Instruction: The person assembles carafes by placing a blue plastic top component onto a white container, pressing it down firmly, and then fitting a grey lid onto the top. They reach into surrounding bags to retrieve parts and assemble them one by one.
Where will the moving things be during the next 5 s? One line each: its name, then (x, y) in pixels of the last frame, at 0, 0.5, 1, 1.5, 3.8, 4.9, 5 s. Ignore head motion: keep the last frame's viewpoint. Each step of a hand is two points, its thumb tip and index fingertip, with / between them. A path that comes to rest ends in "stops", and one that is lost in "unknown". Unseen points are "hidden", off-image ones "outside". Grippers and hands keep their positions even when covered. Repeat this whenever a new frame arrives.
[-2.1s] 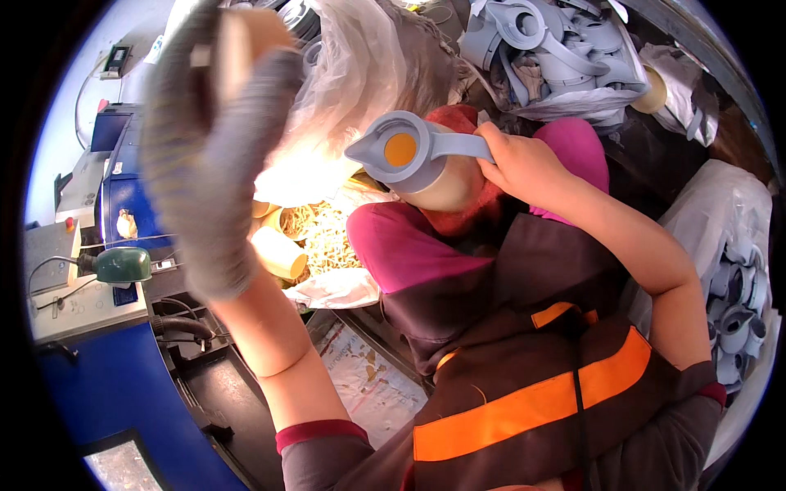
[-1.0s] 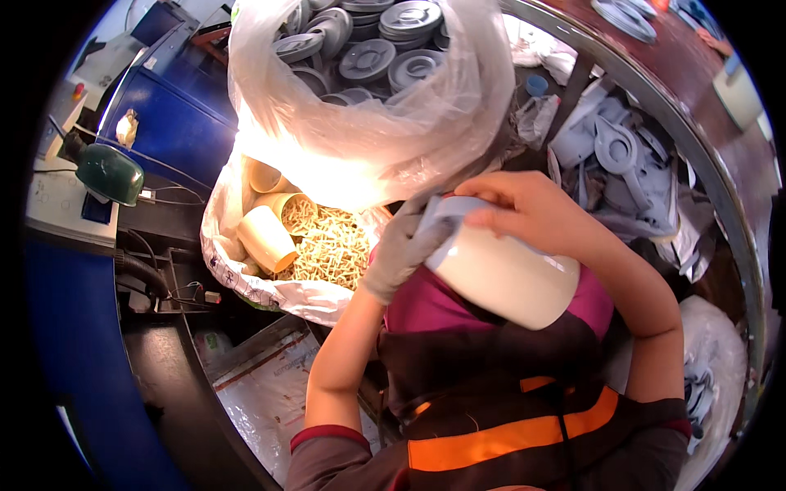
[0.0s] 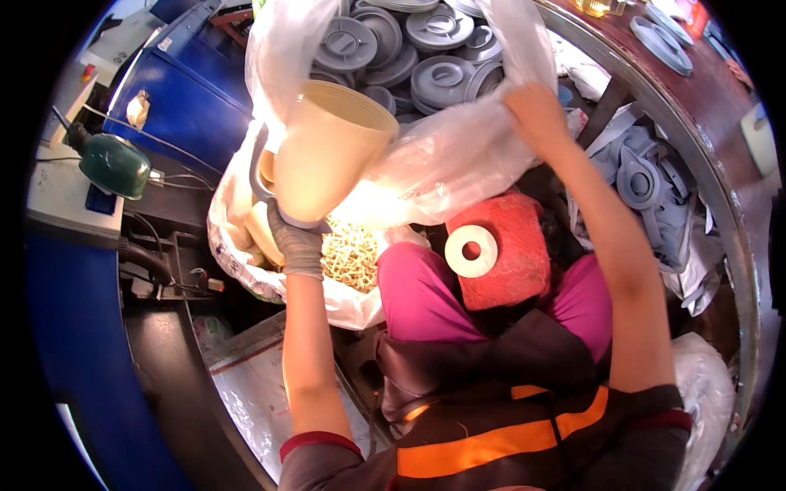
cream carafe body: (325, 153) (327, 192) (326, 213) (390, 240) hidden hidden hidden
blue carafe top with handle: (268, 184) (267, 222) (258, 245) (320, 260) hidden hidden hidden
grey round lid: hidden (453, 157) (419, 105) (450, 211) hidden hidden hidden
clear plastic bag of grey lids: (411, 98) (417, 127) (437, 204) stops
cream carafe body: hidden hidden hidden (302, 395) (318, 382) (492, 392) (492, 390)
left hand: (270, 200)/(289, 184) (275, 240)/(292, 223) (269, 266)/(289, 246) (316, 266)/(338, 246) (299, 373)/(299, 367) (480, 375)/(461, 367) (466, 364)/(457, 367)
right hand: (514, 112)/(510, 106) (530, 230)/(523, 205) (445, 103)/(455, 114) (465, 264)/(470, 238) (597, 217)/(598, 186) (508, 378)/(500, 353) (501, 384)/(496, 360)

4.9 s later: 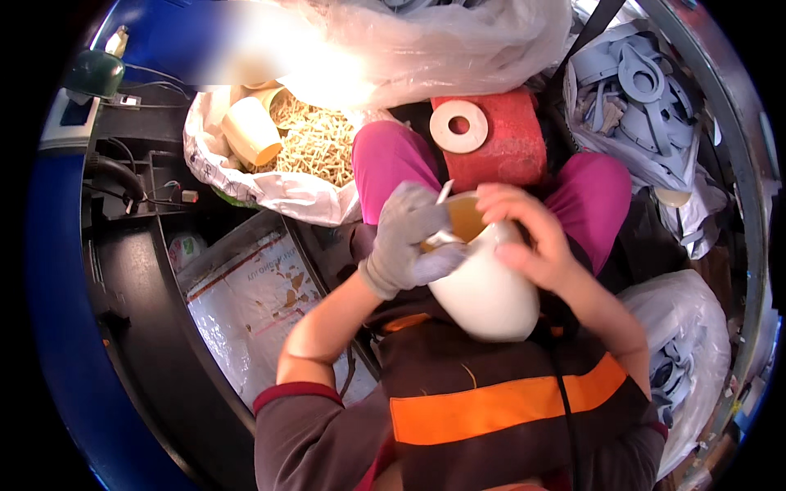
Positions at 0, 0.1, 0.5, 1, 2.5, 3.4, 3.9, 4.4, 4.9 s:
cream carafe body: (481, 276) (481, 275) (493, 249) (484, 273) (522, 283) (504, 277) (495, 277) (495, 275) (493, 284)
blue carafe top with handle: hidden hidden hidden hidden (682, 370) (531, 142) (545, 157) (518, 185) (513, 200)
small cream plastic sprue: (442, 196) (428, 197) (446, 192) (470, 185) hidden hidden hidden hidden hidden
left hand: (466, 246)/(443, 236) (449, 231)/(438, 238) (479, 196)/(484, 171) (491, 246)/(492, 216) (522, 205)/(543, 205) (506, 214)/(542, 210) (514, 200)/(530, 201) (456, 146)/(507, 163) (467, 187)/(511, 182)
right hand: (501, 252)/(490, 218) (493, 262)/(485, 228) (475, 260)/(493, 184) (499, 262)/(499, 216) (690, 377)/(692, 378) (615, 175)/(604, 150) (631, 191)/(600, 188) (599, 205)/(582, 184) (585, 214)/(574, 192)

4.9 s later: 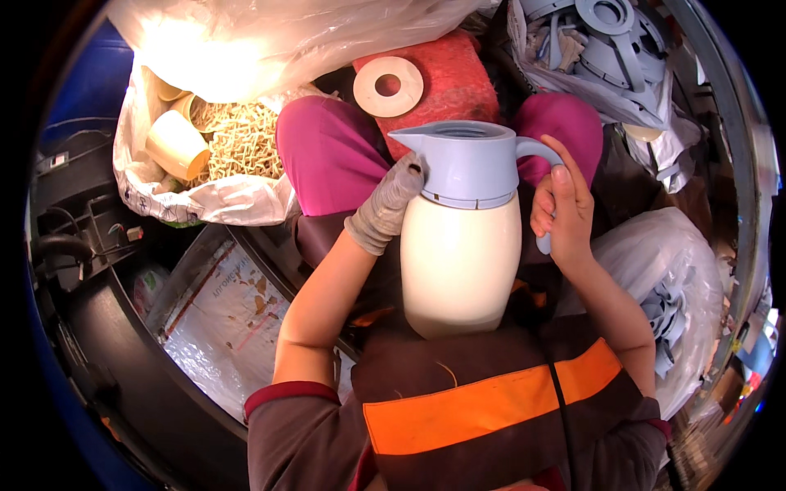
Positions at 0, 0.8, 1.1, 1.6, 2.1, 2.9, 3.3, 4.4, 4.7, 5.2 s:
cream ring-shaped block: (388, 86) (388, 86) (388, 86) (381, 72) (312, 73) hidden (455, 12) (397, 94) (394, 90) (387, 84)
cream carafe body: (459, 264) (464, 279) (460, 284) (466, 281) (467, 98) (442, 110) (439, 120) (500, 153) (456, 137) (348, 153)
blue carafe top with handle: (467, 162) (478, 178) (474, 187) (487, 183) (538, 23) (435, 47) (450, 76) (473, 72) (361, 91) (261, 162)
left hand: (405, 161)/(462, 140) (436, 191)/(464, 157) (442, 204)/(466, 163) (415, 95)/(413, 73) (340, 60)/(303, 26) unknown
right hand: (557, 167)/(539, 141) (528, 176)/(500, 137) (519, 188)/(495, 141) (544, 207)/(517, 163) (585, 77)/(587, 30) (522, 100)/(535, 79) (517, 99)/(530, 76) (568, 84)/(565, 56) (448, 41)/(430, 22) outside

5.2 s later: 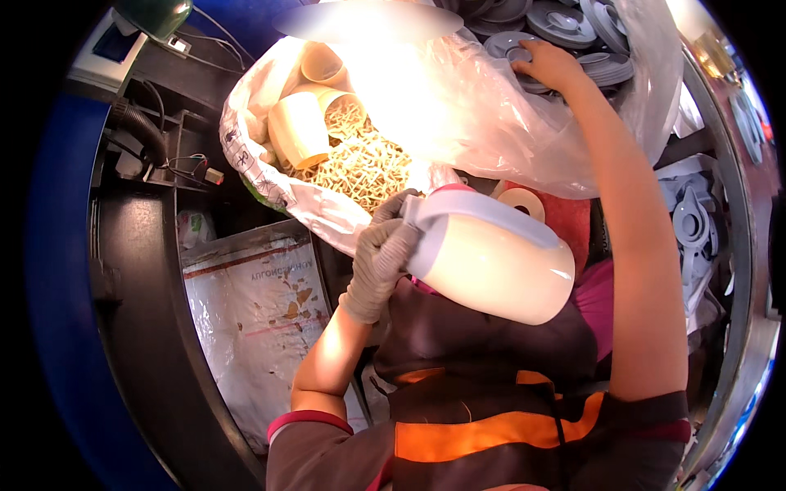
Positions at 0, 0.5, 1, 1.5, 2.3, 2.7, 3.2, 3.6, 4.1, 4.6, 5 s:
cream carafe body: (497, 270) (458, 235) (473, 240) (533, 286) hidden hidden hidden hidden hidden hidden hidden
blue carafe top with handle: (424, 233) (370, 224) (398, 220) (444, 258) hidden hidden hidden hidden hidden hidden hidden
grey round lid: hidden (545, 34) (579, 271) (592, 313) hidden hidden hidden hidden hidden hidden hidden
cream carafe body: hidden hidden hidden hidden (301, 364) (308, 361) (391, 350) (515, 299) (500, 383) (518, 367) (605, 415)
small cream plastic sprue: hidden hidden hidden hidden hidden hidden (387, 266) (445, 279) (519, 294) hidden hidden
left hand: (413, 232)/(426, 218) (368, 219)/(386, 207) (389, 207)/(422, 203) (462, 304)/(472, 264) (358, 246)/(356, 236) (327, 332)/(318, 328) (369, 269)/(396, 243) (410, 258)/(424, 235) (526, 324)/(521, 309) (361, 162)/(345, 137) (548, 297)/(555, 300)
right hand: (515, 67)/(520, 42) (548, 49)/(555, 22) (580, 308)/(592, 244) (576, 244)/(556, 253) (732, 276)/(733, 276) unknown

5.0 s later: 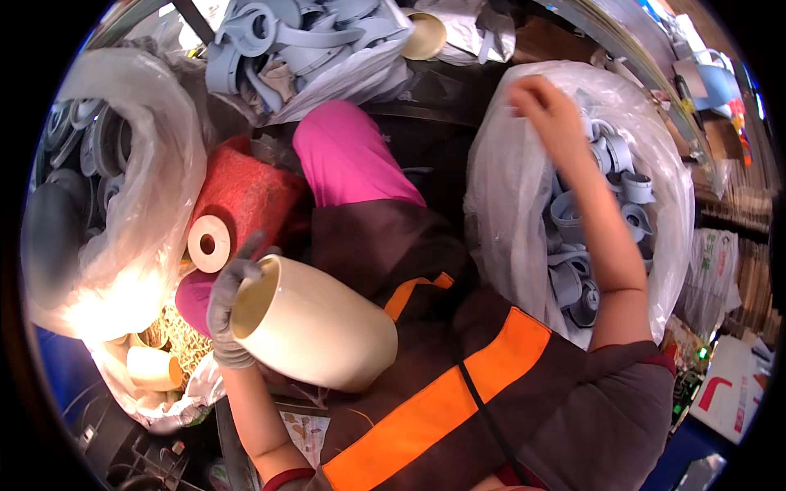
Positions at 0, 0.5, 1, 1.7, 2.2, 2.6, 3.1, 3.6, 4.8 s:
cream ring-shaped block: (209, 243) (209, 243) (209, 243) (209, 243) (209, 243) (209, 243) (212, 231) (149, 292) (186, 239)
cream carafe body: (314, 324) (320, 323) (277, 344) (270, 359) (301, 350) (326, 347) (335, 333) (256, 292) (269, 250)
blue carafe top with handle: hidden (575, 211) (271, 199) (249, 253) (256, 271) (273, 278) (293, 256) (217, 196) (310, 344)
left hand: (226, 288)/(256, 260) (243, 279)/(266, 255) (236, 265)/(260, 237) (197, 279)/(240, 236) (230, 320)/(252, 252) (207, 308)/(219, 252) (238, 225)/(199, 212) (137, 285)/(118, 273) (205, 212)/(196, 197)
right hand: (510, 94)/(511, 92) (580, 202)/(580, 197) (317, 179)/(318, 173) (255, 222)/(274, 223) (270, 235)/(281, 228) (291, 255)/(303, 242) (321, 239)/(334, 227) (249, 171)/(264, 159) (343, 317)/(303, 268)

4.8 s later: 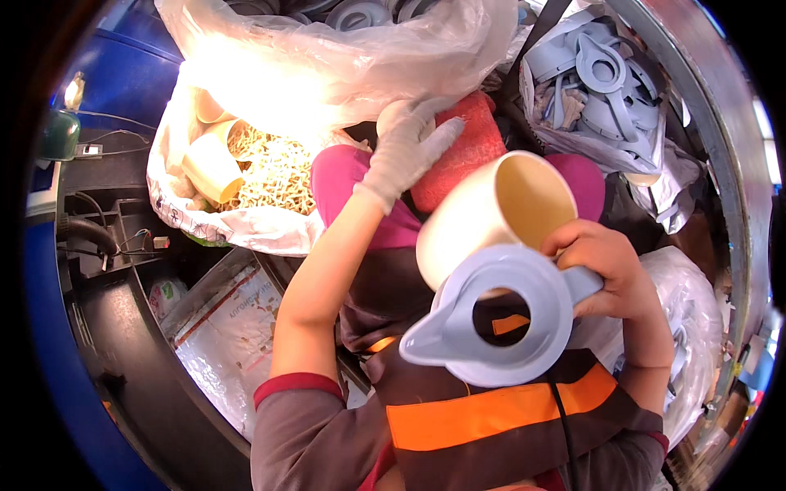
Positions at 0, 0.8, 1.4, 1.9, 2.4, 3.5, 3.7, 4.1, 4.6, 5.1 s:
cream ring-shaped block: (399, 120) (406, 125) (406, 125) (406, 125) (406, 125) (395, 118) (339, 121) (506, 99) outside (506, 77)
cream carafe body: (494, 215) (470, 288) (474, 297) (475, 301) (472, 310) (507, 178) (487, 162) (471, 169) (464, 158) (465, 170)
blue carafe top with handle: (501, 317) (483, 190) (492, 205) (482, 213) (474, 228) (555, 105) (504, 99) (497, 122) (466, 102) (478, 136)
left hand: (458, 129)/(448, 107) (446, 212)/(471, 184) (447, 207)/(476, 192) (467, 229)/(481, 200) (460, 255)/(477, 212) (418, 124)/(391, 98) (357, 122)/(323, 95) (504, 124)/(522, 54) unknown
right hand: (556, 323)/(559, 270) (527, 186)/(520, 197) (531, 200)/(525, 204) (517, 218)/(504, 220) (515, 235)/(506, 237) (590, 152)/(587, 153) (535, 142)/(533, 131) (497, 142)/(501, 108) (531, 148)/(543, 133) (529, 149)/(538, 136)

